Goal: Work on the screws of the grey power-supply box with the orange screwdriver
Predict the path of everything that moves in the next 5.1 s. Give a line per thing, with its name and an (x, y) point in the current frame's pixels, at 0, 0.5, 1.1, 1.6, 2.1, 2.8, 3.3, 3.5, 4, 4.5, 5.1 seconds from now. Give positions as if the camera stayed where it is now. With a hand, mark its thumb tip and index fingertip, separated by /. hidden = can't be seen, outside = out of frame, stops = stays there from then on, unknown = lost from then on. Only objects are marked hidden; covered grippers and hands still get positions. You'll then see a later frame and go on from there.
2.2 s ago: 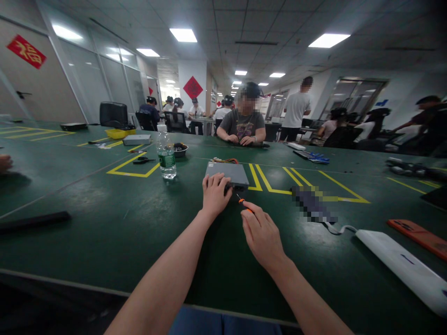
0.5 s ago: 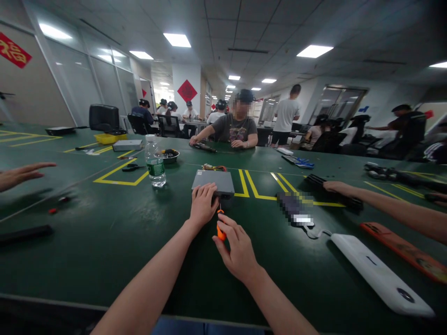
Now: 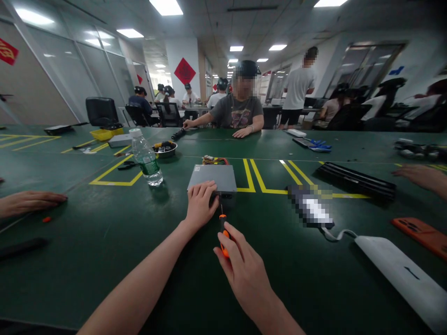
orange and black screwdriver: (223, 226) (230, 229) (224, 231) (224, 229) (226, 229) (224, 231) (225, 230) (227, 229) (224, 229) (233, 233) (237, 231)
right hand: (222, 249)/(218, 235) (230, 241)/(231, 227) (223, 226)/(219, 232) (223, 223)/(219, 232) (223, 222)/(221, 229) (225, 222)/(216, 227) (223, 220)/(220, 226) (226, 220)/(222, 226) (223, 220)/(217, 225) (230, 222)/(225, 231) (235, 221)/(231, 229)

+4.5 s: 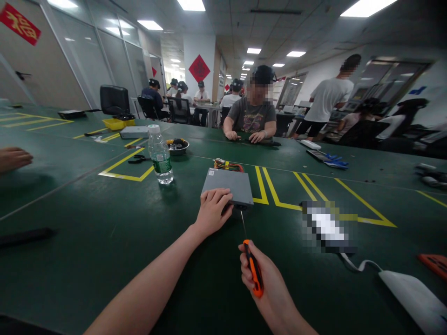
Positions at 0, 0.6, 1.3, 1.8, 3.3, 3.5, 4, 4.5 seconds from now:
right hand: (247, 239)/(239, 247) (253, 238)/(245, 246) (252, 238)/(245, 244) (252, 241)/(251, 242) (253, 276)/(243, 259) (251, 272)/(251, 262) (252, 273)/(247, 255) (256, 274)/(246, 259)

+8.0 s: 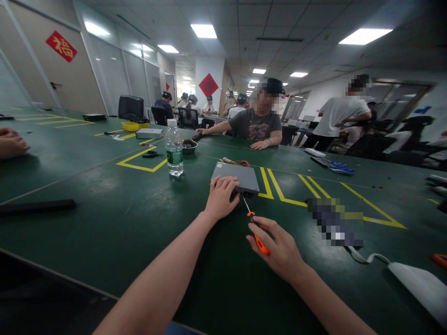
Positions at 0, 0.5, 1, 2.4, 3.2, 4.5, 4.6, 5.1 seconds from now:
orange and black screwdriver: (253, 222) (245, 223) (245, 220) (243, 219) (238, 219) stops
right hand: (253, 237)/(249, 227) (247, 239)/(239, 234) (238, 244)/(236, 228) (241, 245)/(235, 231) (237, 249)/(229, 230) stops

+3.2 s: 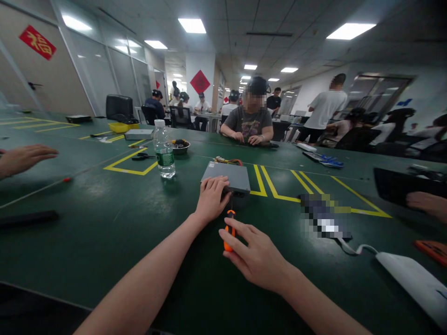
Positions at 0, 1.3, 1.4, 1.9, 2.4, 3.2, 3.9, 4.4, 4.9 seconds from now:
orange and black screwdriver: (230, 221) (230, 221) (228, 220) (228, 221) (231, 221) (232, 220) (235, 219) (242, 220) (234, 225)
right hand: (229, 252)/(221, 233) (226, 251)/(222, 234) (227, 250)/(218, 234) (226, 251)/(219, 235) (228, 249)/(226, 234) (230, 245)/(223, 229) (236, 231)/(234, 233) (238, 221)/(244, 226) (232, 220)/(237, 232)

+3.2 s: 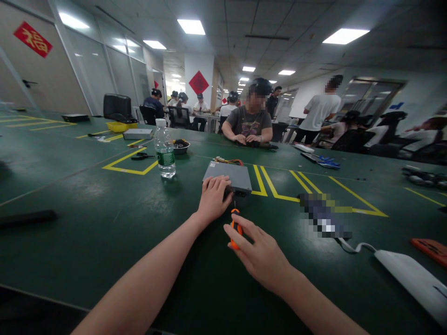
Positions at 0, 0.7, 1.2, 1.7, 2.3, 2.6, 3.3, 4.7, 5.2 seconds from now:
orange and black screwdriver: (235, 220) (238, 218) (245, 219) (237, 225) (238, 224) (235, 223) (236, 225) (246, 230) (257, 230)
right hand: (234, 244)/(227, 228) (239, 230)/(236, 232) (241, 220)/(246, 226) (235, 219)/(240, 231) (234, 217)/(238, 225) (235, 215)/(232, 221) (236, 218)/(233, 220) (246, 222)/(240, 226) (256, 223)/(251, 227)

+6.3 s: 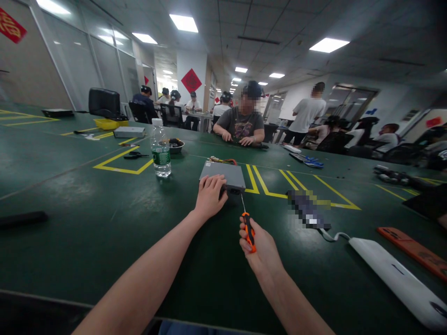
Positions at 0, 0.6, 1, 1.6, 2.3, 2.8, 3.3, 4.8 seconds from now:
orange and black screwdriver: (247, 221) (246, 221) (244, 218) (251, 219) (251, 218) (252, 213) (247, 218) (233, 216)
right hand: (249, 218)/(244, 220) (244, 219)/(248, 216) (249, 231)/(237, 221) (254, 227)/(250, 218) (249, 227)/(246, 218) (247, 223)/(250, 220) (245, 229)/(240, 221) (233, 239)/(226, 228)

